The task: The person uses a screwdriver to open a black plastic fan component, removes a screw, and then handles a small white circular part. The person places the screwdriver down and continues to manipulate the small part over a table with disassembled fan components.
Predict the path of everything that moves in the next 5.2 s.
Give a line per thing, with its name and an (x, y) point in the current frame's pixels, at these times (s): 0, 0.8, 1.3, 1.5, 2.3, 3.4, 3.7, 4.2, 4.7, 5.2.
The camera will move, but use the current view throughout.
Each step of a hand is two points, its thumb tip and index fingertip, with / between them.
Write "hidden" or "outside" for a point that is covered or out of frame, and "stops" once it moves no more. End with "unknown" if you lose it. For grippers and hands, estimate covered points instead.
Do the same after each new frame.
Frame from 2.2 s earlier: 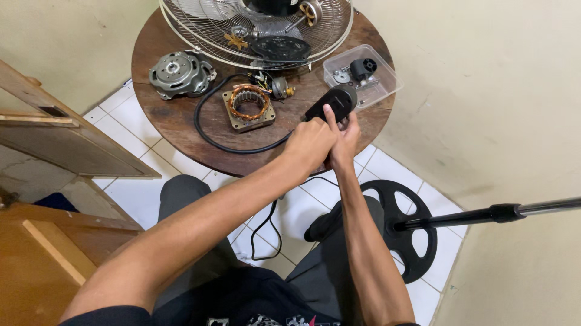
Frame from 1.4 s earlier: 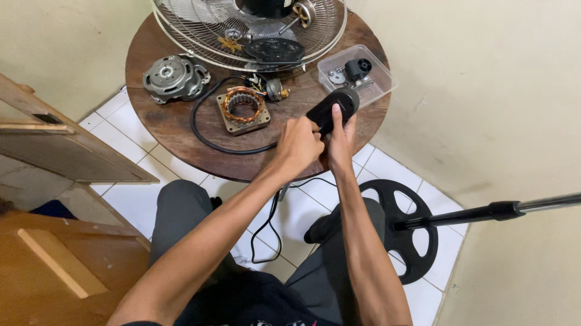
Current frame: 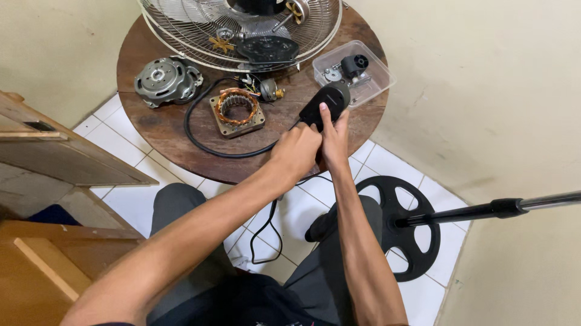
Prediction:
black plastic switch housing with cable: (325, 105) (334, 106) (329, 108) (330, 107) (329, 104) (324, 111) (326, 112) (322, 107) (324, 110) (329, 128)
black-handled screwdriver: hidden (308, 134) hidden hidden hidden (295, 125) hidden hidden hidden (294, 123)
left hand: (309, 146)/(309, 138) (311, 132)/(315, 124) (312, 153)/(316, 142) (315, 145)/(317, 141) (311, 143)/(314, 138) (295, 132)/(294, 125) (299, 136)/(296, 131) (300, 140)/(299, 140) (305, 146)/(305, 139) (314, 136)/(306, 120)
right hand: (326, 108)/(327, 109) (327, 108)/(338, 104) (325, 107)/(333, 112) (325, 108)/(334, 110) (336, 107)/(334, 109) (330, 109)/(331, 100) (329, 110)/(329, 108) (325, 106)/(327, 99) (332, 106)/(328, 100) (355, 117)/(324, 118)

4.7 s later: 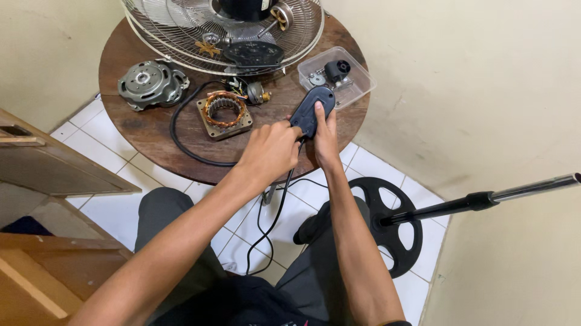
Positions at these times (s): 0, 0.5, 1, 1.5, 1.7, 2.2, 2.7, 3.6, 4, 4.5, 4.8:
black plastic switch housing with cable: (312, 110) (318, 128) (307, 115) (317, 118) (320, 117) (349, 119) (355, 121) (363, 122) (358, 126) (359, 120) (359, 119)
black-handled screwdriver: hidden (284, 123) (286, 111) (288, 109) (291, 108) (308, 128) (323, 131) (340, 131) (338, 132) (332, 130) (332, 129)
left hand: (296, 146)/(295, 138) (304, 135)/(296, 120) (298, 121)/(299, 104) (310, 127)/(305, 102) (307, 120)/(310, 101) (309, 131)/(322, 116) (317, 137)/(331, 125) (324, 163)/(336, 125) (327, 146)/(336, 127) (320, 144)/(333, 123) (318, 144)/(332, 123)
right hand: (320, 106)/(315, 101) (342, 117)/(313, 118) (318, 106)/(301, 104) (326, 111)/(317, 101) (331, 120)/(322, 106) (353, 126)/(353, 111) (355, 128)/(357, 111) (355, 131)/(369, 113) (356, 130)/(358, 114) (361, 124)/(358, 110) (358, 125)/(362, 109)

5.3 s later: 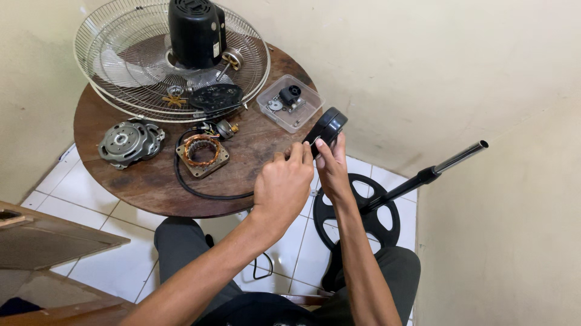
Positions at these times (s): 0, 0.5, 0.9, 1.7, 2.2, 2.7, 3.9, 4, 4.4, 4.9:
black plastic switch housing with cable: (324, 131) (309, 135) (306, 144) (296, 159) (310, 136) (303, 136) (307, 140) (307, 140) (309, 138) (304, 141)
black-handled screwdriver: (308, 147) (300, 145) (282, 137) (276, 152) (267, 159) (278, 160) (271, 173) (269, 177) (284, 163) hidden
left hand: (298, 170)/(302, 142) (295, 163)/(292, 156) (307, 170)/(283, 139) (295, 172)/(286, 149) (271, 164)/(275, 149) (279, 165)/(277, 167) (282, 160)/(279, 149) (284, 162)/(278, 152) (289, 166)/(290, 156) (283, 172)/(287, 160)
right hand: (320, 142)/(327, 125) (306, 150)/(311, 131) (310, 150)/(307, 130) (314, 160)/(314, 140) (321, 141)/(311, 139) (310, 144)/(312, 134) (308, 150)/(315, 146) (308, 151)/(316, 147) (309, 151)/(319, 146) (303, 144)/(314, 145)

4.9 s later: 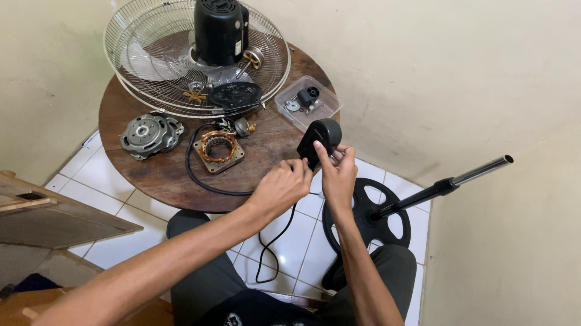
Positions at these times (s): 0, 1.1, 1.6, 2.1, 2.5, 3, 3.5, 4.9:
black plastic switch housing with cable: (319, 142) (328, 158) (350, 153) (331, 156) (361, 158) (352, 184) hidden hidden
black-handled screwdriver: hidden (280, 169) (198, 123) (195, 87) (254, 90) (290, 138) (297, 147) (199, 138)
left hand: (296, 172)/(300, 160) (282, 180)/(278, 171) (211, 125)/(196, 125) (220, 89)/(206, 88) (261, 103)/(264, 93) (298, 149)/(296, 139) (297, 157)/(300, 147) (210, 149)/(195, 134)
right hand: (318, 145)/(329, 147) (349, 156)/(331, 154) (370, 153)/(353, 149) (349, 157)/(336, 156) (364, 160)/(354, 159) (348, 189)/(369, 187) (294, 169)/(302, 151) (255, 138)/(261, 125)

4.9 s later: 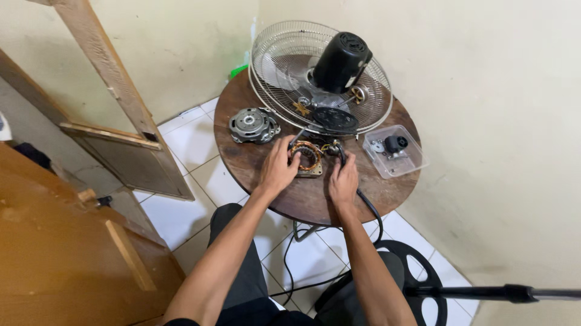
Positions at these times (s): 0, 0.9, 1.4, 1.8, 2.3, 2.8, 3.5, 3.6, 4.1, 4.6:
small round metal motor with wires: (333, 148) (333, 148) (334, 148) (333, 148) (332, 147) (326, 146) (331, 158) (330, 160) (333, 156) (336, 163)
left hand: (299, 153)/(293, 136) (296, 148)/(288, 138) (294, 150)/(285, 138) (292, 149)/(284, 138) (291, 151)/(285, 142) (289, 155)/(290, 146) (289, 146)/(288, 146) (288, 146)/(288, 145) (306, 161)/(296, 147) (299, 150)/(297, 144)
right hand: (337, 159)/(346, 151) (325, 175)/(336, 162) (322, 185)/(333, 172) (321, 185)/(334, 176) (330, 163)/(344, 140) (324, 167)/(336, 136) (331, 156)/(335, 153) (334, 155)/(334, 154) (346, 152)/(359, 142) (329, 168)/(335, 152)

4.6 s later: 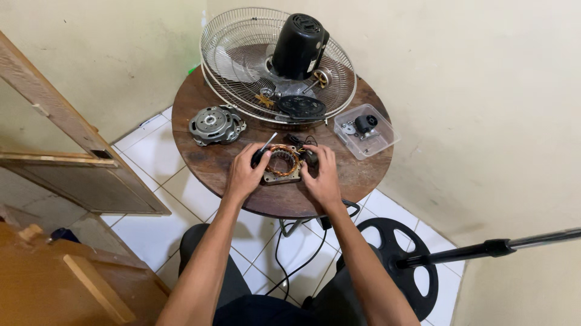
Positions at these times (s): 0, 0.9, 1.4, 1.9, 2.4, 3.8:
black-handled screwdriver: (262, 150) (259, 146) (254, 149) (254, 146) (248, 143) (371, 139)
left hand: (269, 151)/(267, 145) (263, 151)/(261, 144) (254, 149)/(255, 144) (252, 165)/(249, 143) (250, 152)/(243, 147) (363, 144)/(362, 137)
right hand: (303, 165)/(307, 147) (302, 165)/(303, 148) (304, 165)/(305, 150) (304, 165)/(306, 149) (302, 163)/(305, 147) (378, 158)/(389, 140)

